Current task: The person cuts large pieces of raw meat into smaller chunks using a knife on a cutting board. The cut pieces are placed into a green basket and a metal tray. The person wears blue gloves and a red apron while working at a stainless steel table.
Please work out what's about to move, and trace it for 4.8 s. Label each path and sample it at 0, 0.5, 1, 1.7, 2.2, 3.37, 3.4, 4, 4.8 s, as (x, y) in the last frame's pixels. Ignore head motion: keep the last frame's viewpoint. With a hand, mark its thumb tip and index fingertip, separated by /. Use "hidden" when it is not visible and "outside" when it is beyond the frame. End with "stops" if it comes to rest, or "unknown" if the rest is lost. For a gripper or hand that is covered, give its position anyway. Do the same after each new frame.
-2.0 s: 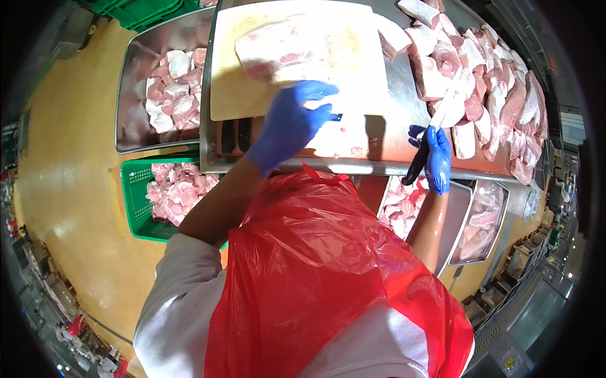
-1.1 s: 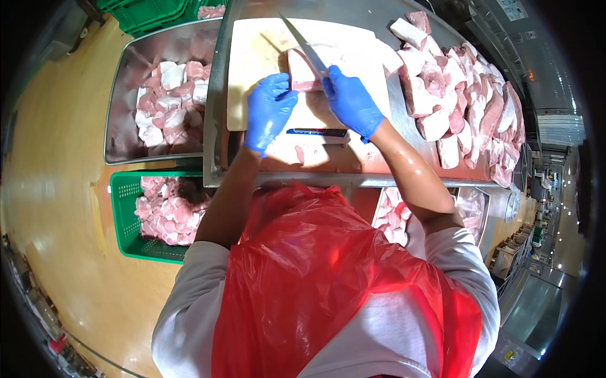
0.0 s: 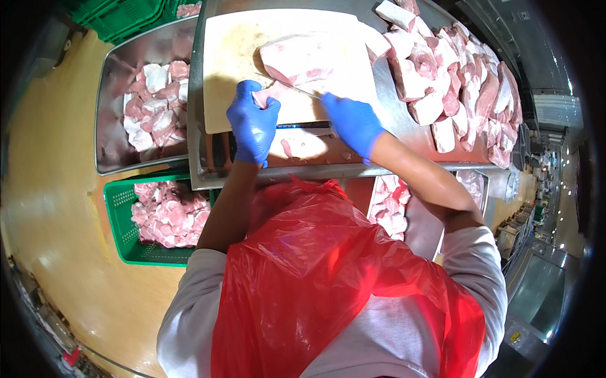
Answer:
long knife with black handle: (308, 94) (377, 76) (334, 82) (298, 95) (351, 143) (296, 80) (299, 84) (334, 80) (398, 113)
broad pork chunk with pale fat: (301, 60) (301, 60) (301, 70) (296, 65) (305, 66) (305, 66) (305, 66) (306, 66) (309, 70)
left hand: (273, 94)/(260, 90) (241, 61)/(242, 43) (269, 96)/(275, 81) (255, 88)/(251, 85) (248, 101)/(237, 88) (185, 122)/(185, 111) (192, 117)/(192, 107) (311, 91)/(294, 89) (210, 151)/(201, 147)
right hand: (330, 115)/(327, 101) (370, 82)/(363, 88) (329, 98)/(331, 99) (314, 124)/(317, 114) (369, 170)/(373, 163) (324, 102)/(322, 91) (326, 103)/(323, 92) (345, 104)/(352, 103) (412, 125)/(413, 120)

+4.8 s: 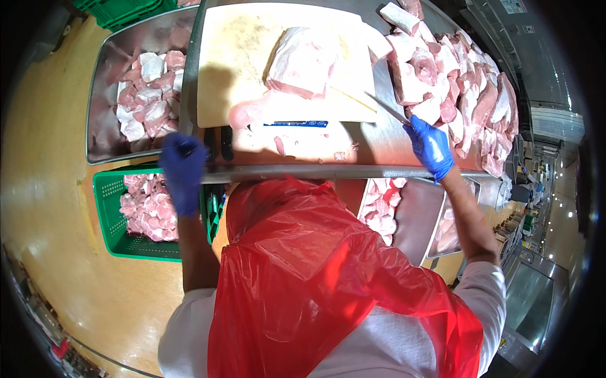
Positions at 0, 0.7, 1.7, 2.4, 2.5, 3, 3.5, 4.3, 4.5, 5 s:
long knife with black handle: (395, 114) (361, 122) (420, 67) (340, 134) (364, 145) (274, 77) (397, 114) (299, 80) (269, 64) (323, 115)
left hand: (199, 146)/(189, 142) (247, 125)/(245, 114) (238, 66)/(236, 61) (234, 97)/(234, 98) (250, 95)/(245, 93) (267, 94)/(265, 96) (137, 163)/(132, 143) (267, 78)/(265, 72) (261, 76)/(258, 79) (238, 93)/(234, 97)
right hand: (409, 127)/(410, 122) (381, 142)/(380, 125) (420, 61)/(404, 61) (362, 158)/(360, 146) (380, 165)/(381, 152) (295, 108)/(297, 97) (387, 131)/(385, 136) (311, 107)/(315, 103) (279, 94)/(286, 86) (344, 146)/(347, 136)

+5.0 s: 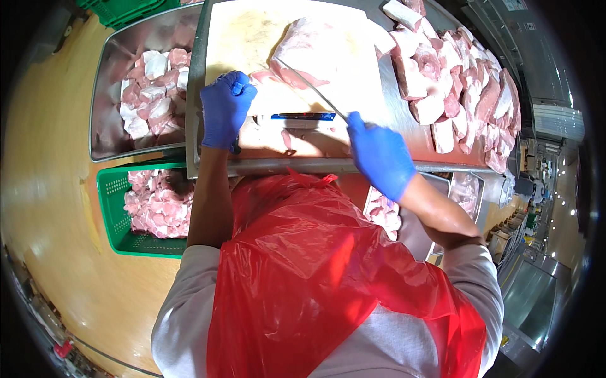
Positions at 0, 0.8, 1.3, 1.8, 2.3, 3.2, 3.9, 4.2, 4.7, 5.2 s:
long knife with black handle: (333, 108) (313, 77) (383, 110) (295, 77) (397, 105) (392, 93) (355, 68) (374, 82) (336, 74) outside
broad pork chunk with pale fat: (306, 53) (306, 53) (306, 53) (306, 53) (306, 53) (314, 52) (304, 48) (304, 48) (308, 47) (234, 45)
left hand: (248, 85)/(244, 89) (157, 159)/(152, 147) (279, 95)/(273, 86) (294, 102)/(294, 98) (140, 203)/(135, 199) (316, 66)/(322, 63) (252, 82)/(248, 84) (163, 205)/(155, 189) (270, 27)/(270, 17) (231, 45)/(229, 47)
right hand: (354, 138)/(357, 128) (340, 96)/(334, 85) (401, 126)/(403, 121) (324, 98)/(323, 87) (409, 118)/(412, 114) (407, 98)/(403, 90) (365, 87)/(371, 85) (383, 95)/(387, 93) (358, 86)/(362, 81) (319, 5)/(306, 11)

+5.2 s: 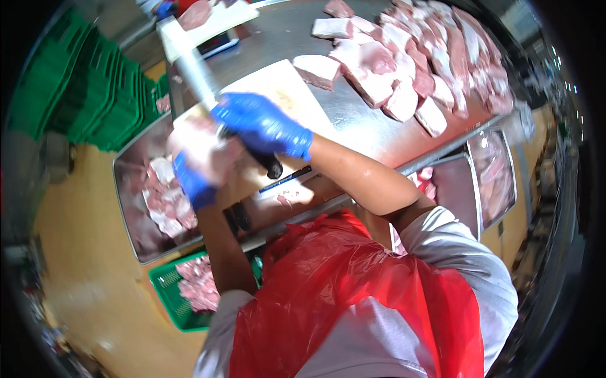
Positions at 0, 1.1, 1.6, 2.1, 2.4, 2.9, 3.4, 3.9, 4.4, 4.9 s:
long knife with black handle: (210, 100) (433, 182) (419, 142) (361, 119) (272, 133) (258, 141) (318, 150) (231, 143) (354, 124) (343, 115)
oblong pork chunk with white fat cap: (317, 71) (306, 64) (335, 57) (248, 122) (248, 122) (246, 124) (243, 127) (242, 119) (253, 119) (259, 114)
left hand: (204, 146)/(205, 146) (324, 68)/(317, 69) (331, 79)/(329, 57) (228, 165)/(215, 152) (228, 179)/(222, 171) (243, 158)/(232, 149) (227, 170)/(224, 173) (238, 163)/(236, 165) (191, 258)/(184, 252) (262, 131)/(258, 91)
right hand: (220, 110)/(216, 119) (429, 192)/(425, 197) (418, 151)/(413, 155) (361, 135)/(358, 140) (291, 149)/(292, 140) (276, 154)/(280, 148) (337, 153)/(333, 145) (258, 154)/(258, 145) (365, 133)/(366, 126) (343, 128)/(349, 125)

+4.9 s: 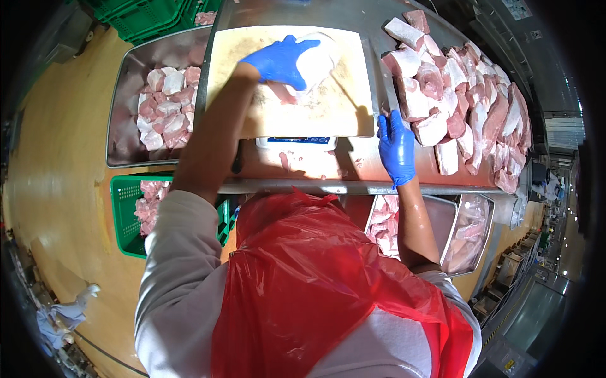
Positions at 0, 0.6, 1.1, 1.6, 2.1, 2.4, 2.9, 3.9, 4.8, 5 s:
long knife with black handle: (385, 108) (291, 85) (350, 105) (319, 111) (395, 138) (382, 85) (386, 143) (324, 141) (363, 141) (383, 87)
oblong pork chunk with white fat cap: (305, 66) (305, 68) (307, 68) (311, 70) (311, 70) (306, 68) (287, 78) (274, 78) stops
left hand: (301, 83)/(315, 45) (244, 115)/(245, 111) (302, 103)/(299, 94) (279, 108)/(277, 108) (152, 187)/(146, 179) (329, 75)/(313, 42) (244, 109)/(274, 104) (239, 96)/(229, 87) (148, 196)/(142, 186) (157, 115)/(150, 100)
right hand: (380, 119)/(386, 119) (310, 106)/(310, 95) (363, 132)/(365, 125) (336, 133)/(338, 124) (386, 159)/(388, 156) (373, 106)/(380, 101) (380, 161)/(383, 162) (344, 167)/(346, 154) (373, 167)/(375, 156) (372, 107)/(377, 104)

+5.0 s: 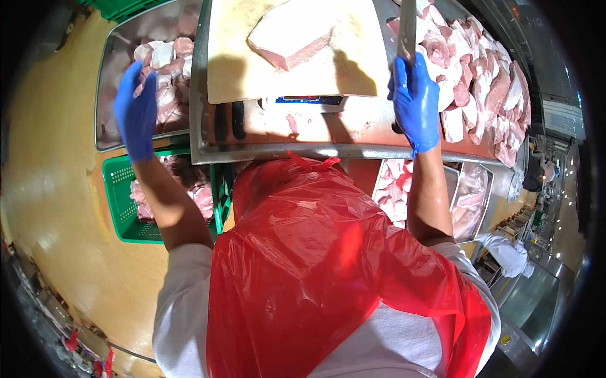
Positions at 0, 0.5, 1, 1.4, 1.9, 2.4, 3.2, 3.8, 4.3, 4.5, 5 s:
long knife with black handle: (406, 47) (421, 85) (306, 57) (351, 68) (330, 108) (335, 20) (457, 142) (447, 178) (434, 144) (433, 134) (394, 31)
oblong pork chunk with white fat cap: (291, 34) (297, 38) (295, 34) (295, 34) (295, 34) (285, 25) (426, 103) hidden hidden hidden hidden
rounded pork chunk with white fat: (443, 94) (443, 94) (443, 94) (443, 94) (443, 94) (443, 94) (443, 94) (434, 102) (429, 119) (446, 107) (343, 40)
left hand: (150, 83)/(142, 68) (309, 46)/(292, 8) (299, 103)/(296, 86) (259, 109)/(262, 101) (272, 80)/(278, 54) (166, 205)/(156, 197) (421, 112)/(423, 93) (439, 106)/(430, 78) (434, 124)/(426, 101) (445, 122)/(440, 99) (330, 57)/(316, 22)
right hand: (396, 67)/(399, 64) (410, 103)/(411, 104) (326, 70)/(324, 63) (363, 73)/(361, 67) (357, 121)/(354, 113) (346, 4)/(332, 12) (453, 145)/(444, 144) (443, 179)/(437, 177) (439, 143)/(433, 139) (439, 132)/(432, 126) (395, 33)/(381, 34)

